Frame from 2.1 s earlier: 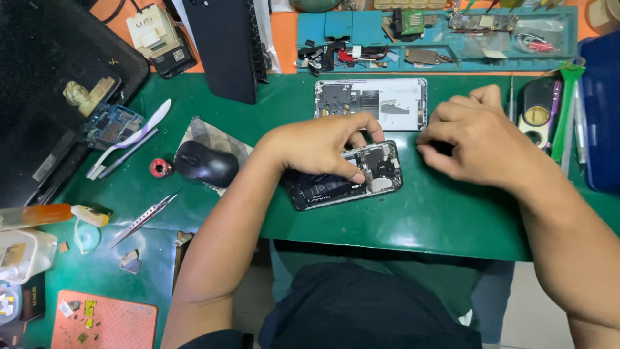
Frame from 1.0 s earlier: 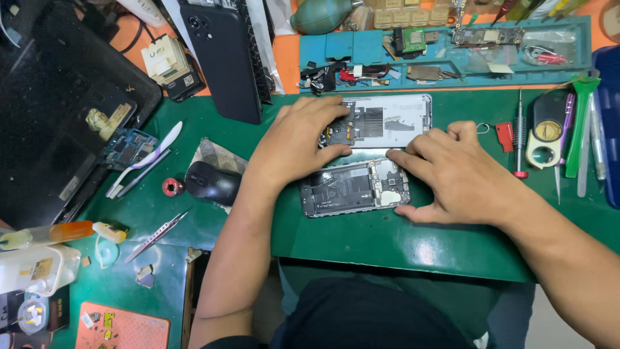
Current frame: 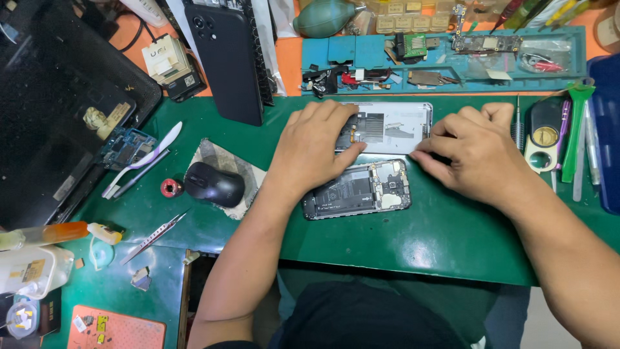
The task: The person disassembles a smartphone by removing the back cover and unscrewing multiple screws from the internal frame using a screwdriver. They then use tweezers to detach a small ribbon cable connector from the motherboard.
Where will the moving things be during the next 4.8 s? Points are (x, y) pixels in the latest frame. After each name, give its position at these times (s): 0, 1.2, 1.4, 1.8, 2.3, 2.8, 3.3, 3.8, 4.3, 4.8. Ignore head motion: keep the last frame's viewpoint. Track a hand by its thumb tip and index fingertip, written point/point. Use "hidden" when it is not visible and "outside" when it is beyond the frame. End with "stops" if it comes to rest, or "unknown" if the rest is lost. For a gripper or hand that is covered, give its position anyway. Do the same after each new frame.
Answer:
black motherboard cover plate: (344, 131) (404, 128) (408, 129) (410, 141) (392, 181) (387, 180) (385, 177) (388, 178) (390, 182) (390, 183)
left hand: (363, 146)/(355, 112) (376, 137)/(372, 95) (379, 140)/(375, 96) (368, 133)/(368, 90) (365, 160)/(378, 117) (365, 171)/(383, 142) (379, 183)/(393, 127) (359, 140)/(366, 93) (355, 223)/(345, 165) (375, 222)/(366, 164)
right hand: (411, 152)/(419, 148) (385, 172)/(422, 103) (389, 162)/(424, 103) (405, 177)/(417, 113) (407, 210)/(389, 155) (400, 211)/(385, 157) (396, 203)/(393, 150) (395, 211)/(404, 149) (399, 209)/(391, 170) (399, 213)/(389, 167)

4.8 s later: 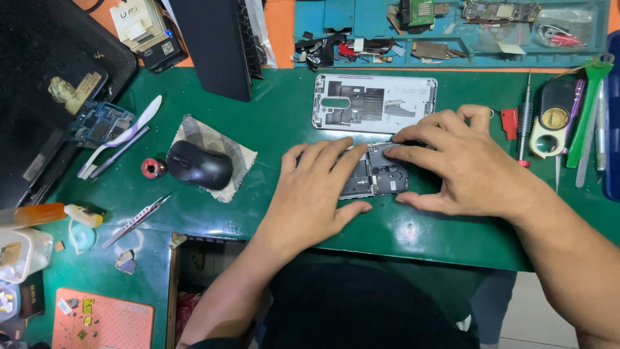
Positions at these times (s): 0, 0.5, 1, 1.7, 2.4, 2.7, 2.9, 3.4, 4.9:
opened black smartphone body: (351, 173) (351, 174) (384, 169) (394, 169) (397, 152) (402, 167) (396, 173) (394, 169) (379, 129)
black motherboard cover plate: (388, 169) (388, 169) (421, 152) (414, 132) (398, 110) (395, 121) (380, 133) (377, 131) (361, 96)
left hand: (371, 208)/(363, 147) (360, 208)/(347, 161) (421, 217)/(373, 141) (401, 109)/(401, 101) (382, 87)/(394, 89) (389, 100)/(399, 79) (402, 127)/(406, 104) (391, 124)/(389, 112) (376, 98)/(371, 76)
right hand: (396, 200)/(388, 151) (397, 198)/(391, 137) (426, 171)/(414, 145) (427, 118)/(409, 131) (429, 117)/(417, 135) (421, 124)/(419, 145) (410, 126)/(399, 153) (432, 130)/(430, 132) (366, 179)/(414, 97)

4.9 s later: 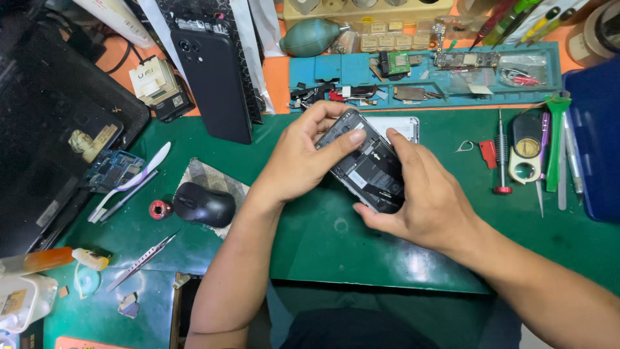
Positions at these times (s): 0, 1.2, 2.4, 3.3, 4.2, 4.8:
opened black smartphone body: (366, 163) (352, 196) stops
black motherboard cover plate: (347, 136) (386, 196) stops
precision screwdriver with red cap: (501, 150) (514, 159) (515, 130) (410, 132) (411, 135) (464, 115)
left hand: (360, 137)/(355, 118) (397, 209)/(391, 174) (367, 128)/(360, 131) (357, 129)/(354, 113) (364, 133)/(356, 115) (383, 166)/(378, 166)
right hand: (358, 210)/(394, 134) (500, 138)/(514, 150) (518, 133)/(532, 116) (428, 137)/(424, 133) (425, 145)/(421, 132) (460, 117)/(462, 107)

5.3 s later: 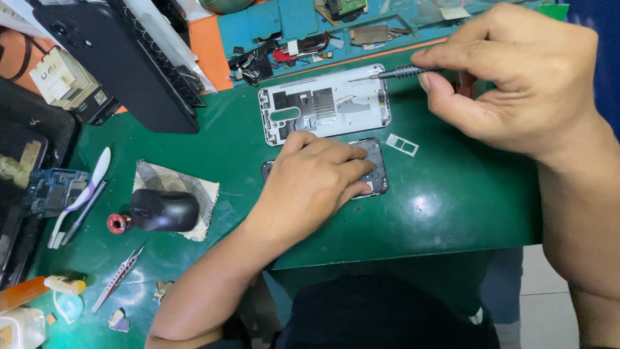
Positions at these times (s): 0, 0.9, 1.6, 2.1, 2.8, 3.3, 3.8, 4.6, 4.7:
precision screwdriver with red cap: (412, 72) (407, 98) (351, 140) hidden hidden hidden (433, 37) (429, 54) (425, 57)
left hand: (370, 190)/(370, 167) (372, 192)/(371, 151) (373, 193)/(361, 150) (373, 192)/(364, 153) (374, 194)/(365, 153) (378, 193)/(370, 157) (355, 190)/(369, 155) (357, 120)/(353, 115) (357, 119)/(351, 121)
right hand: (421, 69)/(422, 57) (420, 92)/(409, 84) (364, 150)/(367, 134) (395, 148)/(345, 121) (384, 140)/(386, 142) (371, 139)/(370, 133) (432, 42)/(444, 21) (423, 59)/(439, 41) (423, 62)/(438, 44)

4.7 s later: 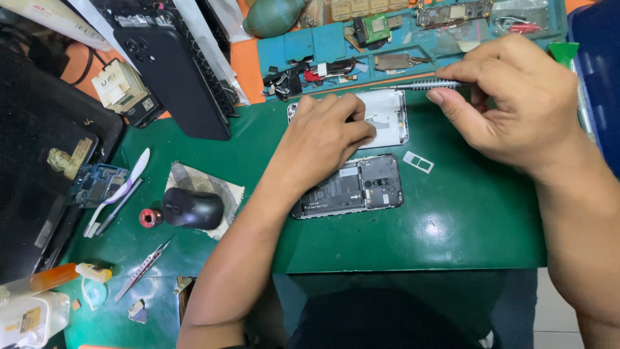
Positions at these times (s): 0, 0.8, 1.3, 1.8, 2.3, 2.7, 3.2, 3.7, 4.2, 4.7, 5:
precision screwdriver with red cap: (436, 85) (420, 114) (401, 121) (403, 118) (405, 119) (405, 117) (406, 118) (420, 121) (410, 205) (392, 208) (393, 207)
left hand: (371, 136)/(365, 137) (340, 117)/(318, 99) (340, 113)/(335, 85) (339, 112)/(336, 84) (340, 112)/(335, 84) (343, 114)/(335, 82) (352, 122)/(342, 88) (369, 154)/(350, 85) (378, 205)/(389, 179) stops
right hand: (433, 89)/(447, 74) (422, 116)/(437, 103) (414, 127)/(413, 116) (413, 126)/(417, 114) (412, 123)/(415, 112) (412, 121)/(415, 110) (413, 124)/(416, 114) (425, 121)/(432, 114) (424, 220)/(422, 201) (405, 218)/(404, 204) (408, 224)/(380, 190)

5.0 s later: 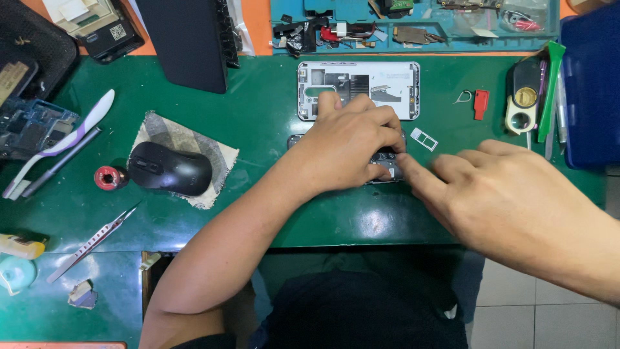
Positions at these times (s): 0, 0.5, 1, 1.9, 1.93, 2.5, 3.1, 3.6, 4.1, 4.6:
precision screwdriver with red cap: (414, 178) (408, 179) (432, 136) (480, 46) (475, 49) (471, 56) (448, 70) (436, 76) (434, 81) (446, 88)
left hand: (389, 180)/(399, 152) (388, 182)/(397, 151) (388, 182)/(397, 152) (372, 99)/(376, 96) (369, 94)/(373, 92) (354, 106)/(354, 101) (346, 74)/(345, 79) (369, 62)/(374, 69) (372, 67)/(375, 77) (395, 86)/(398, 86)
right hand: (428, 195)/(403, 160) (458, 192)/(445, 188) (476, 188)/(438, 179) (492, 44)/(504, 40) (486, 47)/(498, 40) (472, 58)/(482, 50) (455, 70)/(466, 66) (443, 83)/(448, 73) (441, 88)/(445, 78) (455, 91)/(456, 79)

